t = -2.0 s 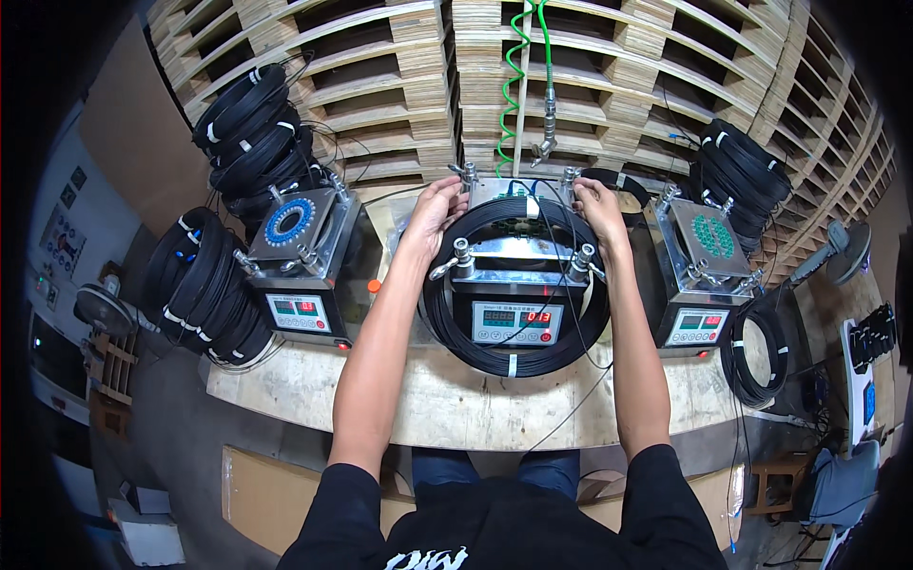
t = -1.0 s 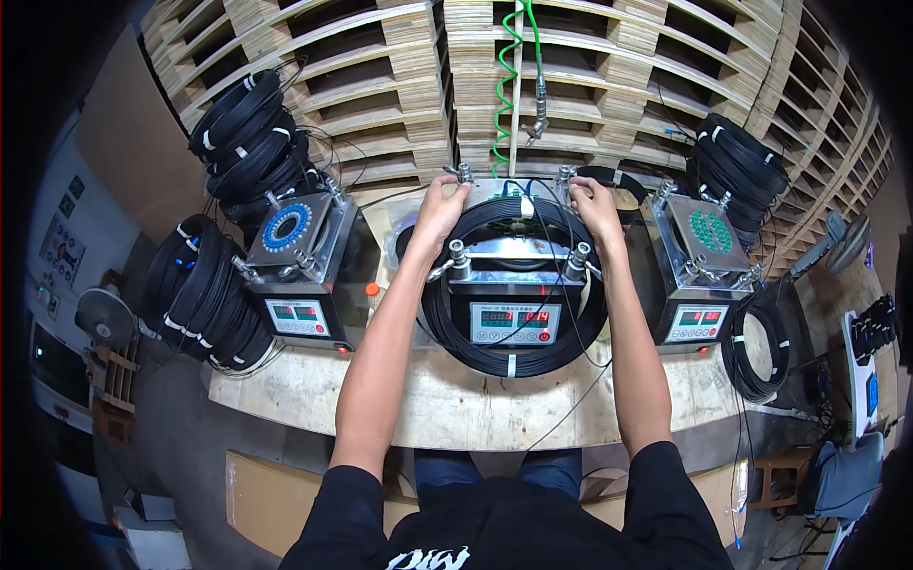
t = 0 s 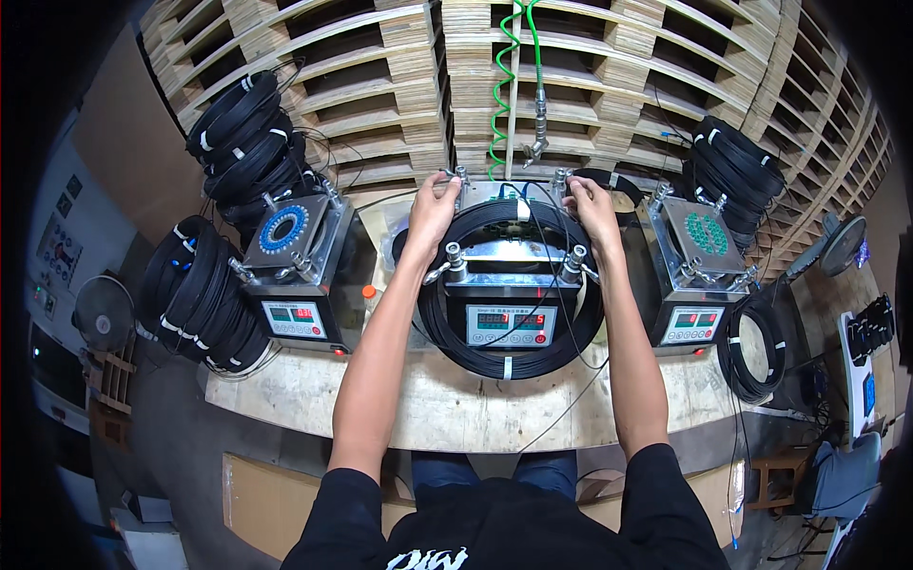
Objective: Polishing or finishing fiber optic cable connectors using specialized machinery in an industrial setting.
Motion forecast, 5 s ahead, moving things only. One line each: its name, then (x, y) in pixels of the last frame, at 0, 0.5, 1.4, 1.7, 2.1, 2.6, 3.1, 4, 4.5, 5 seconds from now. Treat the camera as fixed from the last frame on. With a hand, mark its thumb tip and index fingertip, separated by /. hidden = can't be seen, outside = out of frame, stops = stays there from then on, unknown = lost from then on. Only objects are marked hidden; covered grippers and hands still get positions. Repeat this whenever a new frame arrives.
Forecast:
left hand: (457, 180)/(444, 176) (449, 169)/(446, 176) (425, 163)/(431, 174) (437, 163)/(443, 169) (441, 170)/(436, 179) (466, 174)/(459, 171) (467, 178)/(457, 169) (462, 178)/(455, 173) (458, 180)/(449, 171) (441, 175)/(431, 176)
right hand: (570, 182)/(565, 181) (582, 171)/(580, 175) (600, 166)/(575, 174) (605, 167)/(583, 175) (596, 166)/(572, 174) (586, 168)/(567, 177) stops

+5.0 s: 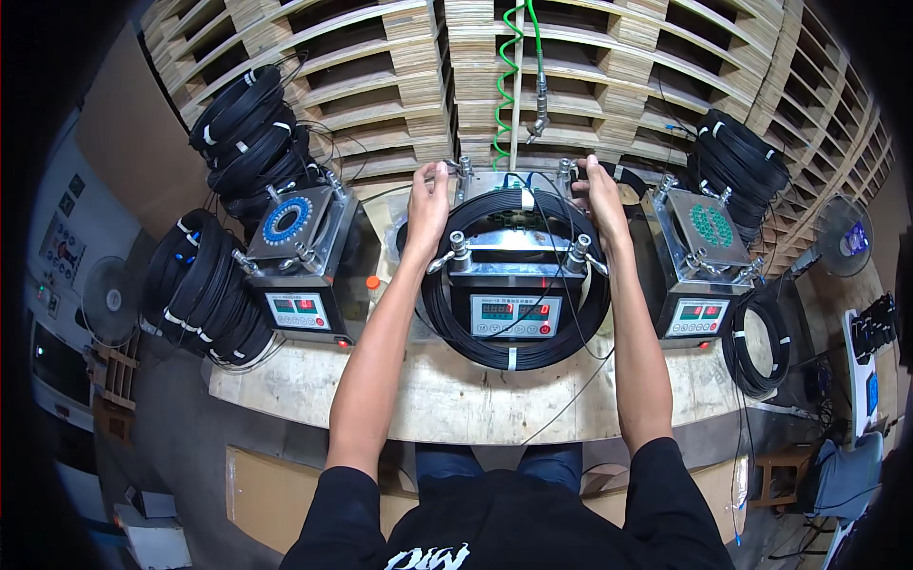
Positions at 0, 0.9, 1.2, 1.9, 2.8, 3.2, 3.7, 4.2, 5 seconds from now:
left hand: (447, 165)/(437, 167) (440, 156)/(470, 165) (445, 158)/(473, 172) (451, 163)/(473, 174) (450, 163)/(472, 177) (451, 160)/(479, 173) (467, 149)/(479, 171) (456, 151)/(475, 169) (447, 145)/(470, 164)
right hand: (594, 157)/(579, 163) (603, 157)/(576, 165) (592, 160)/(568, 175) (588, 160)/(571, 171) (588, 160)/(568, 172) (596, 159)/(570, 174) (587, 163)/(566, 177) (573, 160)/(572, 164) (584, 162)/(587, 164)

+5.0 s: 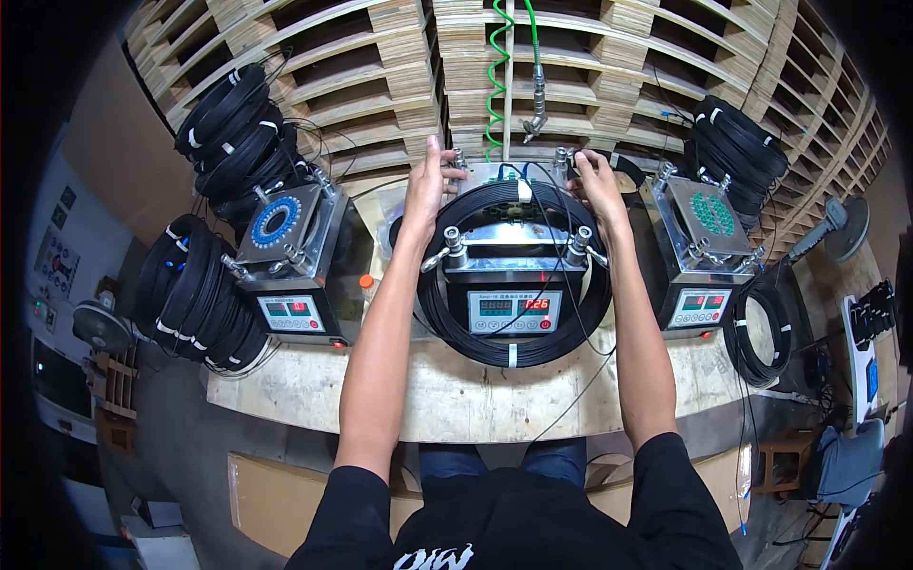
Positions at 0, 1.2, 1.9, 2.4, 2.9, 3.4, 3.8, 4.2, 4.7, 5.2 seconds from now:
left hand: (432, 138)/(457, 157) (399, 145)/(432, 154) (397, 146)/(433, 154) (395, 146)/(434, 147) (398, 146)/(441, 154) (410, 144)/(458, 156) (417, 144)/(456, 157) (423, 148)/(454, 161) (429, 147)/(448, 152) (429, 145)/(447, 153)
right hand: (576, 150)/(579, 152) (606, 143)/(588, 153) (620, 144)/(597, 152) (615, 143)/(587, 149) (595, 146)/(571, 154) (595, 149)/(570, 159) (596, 147)/(567, 158) (589, 145)/(565, 159) (601, 145)/(582, 152) (593, 146)/(575, 154)

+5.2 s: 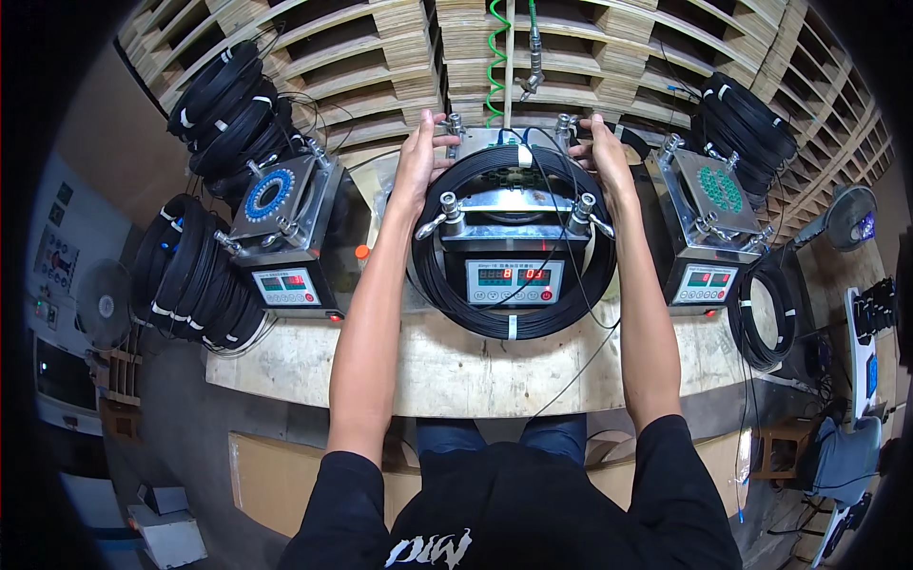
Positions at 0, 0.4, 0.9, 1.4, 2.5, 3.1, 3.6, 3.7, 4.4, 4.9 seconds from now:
metal clamp lever: (441, 124) (441, 124) (441, 124) (441, 124) (441, 124) (435, 125) (441, 124) (445, 123) (474, 124) (472, 128)
metal clamp lever: (578, 124) (574, 122) (571, 124) (573, 123) (563, 121) (554, 123) (545, 126) stops
left hand: (427, 111)/(446, 120) (420, 113)/(441, 123) (419, 114)/(442, 126) (428, 115)/(447, 127) (436, 116)/(453, 126) (432, 112)/(443, 118) (436, 110)/(445, 120) (440, 103)/(448, 121) (472, 120)/(479, 123) (430, 163)/(425, 150)
right hand: (598, 114)/(579, 123) (576, 106)/(572, 127) (562, 110)/(570, 123) (575, 110)/(568, 117) (547, 120)/(560, 124) (561, 129)/(564, 112) (566, 140)/(566, 123) (570, 139)/(569, 123) (571, 139)/(569, 128) (582, 148)/(582, 137)

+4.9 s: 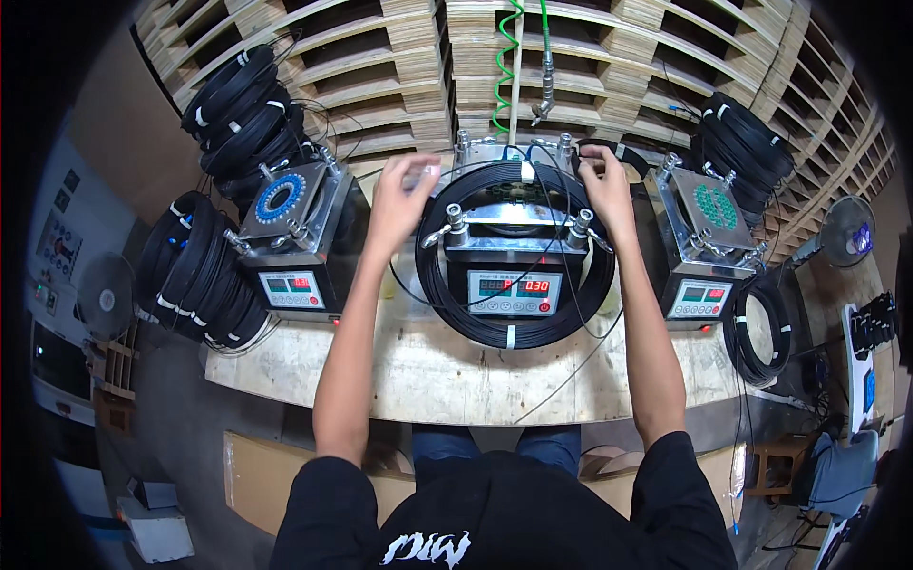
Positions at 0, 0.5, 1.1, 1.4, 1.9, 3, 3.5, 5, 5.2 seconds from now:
metal clamp lever: (435, 237) (442, 229) (456, 249) (479, 233) (481, 226) stops
metal clamp lever: (599, 241) (599, 241) (606, 239) (599, 237) (601, 241) (575, 247) (559, 230) (567, 236) (567, 236)
left hand: (439, 174)/(435, 162) (436, 228)/(430, 235) (465, 254)/(446, 252) (500, 242)/(455, 207) (496, 234)/(453, 172) (490, 230)/(455, 180) (490, 233)/(455, 181) (502, 148)/(508, 150) (513, 146)/(502, 153)
right hand: (585, 165)/(586, 154) (602, 186)/(598, 178) (612, 227)/(616, 241) (606, 235)/(611, 247) (596, 240)/(608, 248) (583, 241)/(598, 202) (563, 236)/(585, 193) (541, 157)/(539, 152) (549, 159)/(555, 152)

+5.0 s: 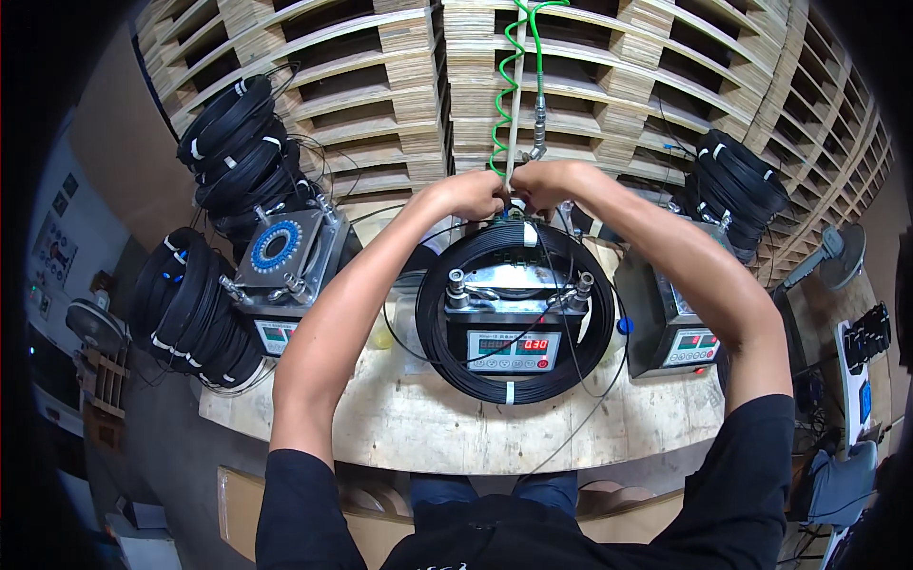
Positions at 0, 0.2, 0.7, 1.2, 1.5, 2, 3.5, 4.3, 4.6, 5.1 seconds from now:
coiled black fiber optic cable: (515, 312) (515, 312) (515, 312) (518, 309) (514, 311) (512, 323) (511, 314) (486, 453) stops
left hand: (493, 203)/(499, 203) (504, 201)/(493, 207) (496, 217)/(490, 219) (501, 197)/(501, 204) (518, 206)/(504, 205) (520, 200)/(515, 192) (476, 247)/(482, 223) (467, 409)/(456, 385) (465, 400)/(452, 387) (467, 396)/(449, 386)
right hand: (532, 211)/(530, 205) (540, 213)/(546, 205) (538, 213)/(527, 203) (534, 212)/(525, 201) (535, 214)/(536, 204) (537, 217)/(524, 198) (552, 246)/(545, 213) (515, 406)/(514, 383) (512, 403)/(511, 383) (515, 401)/(519, 382)

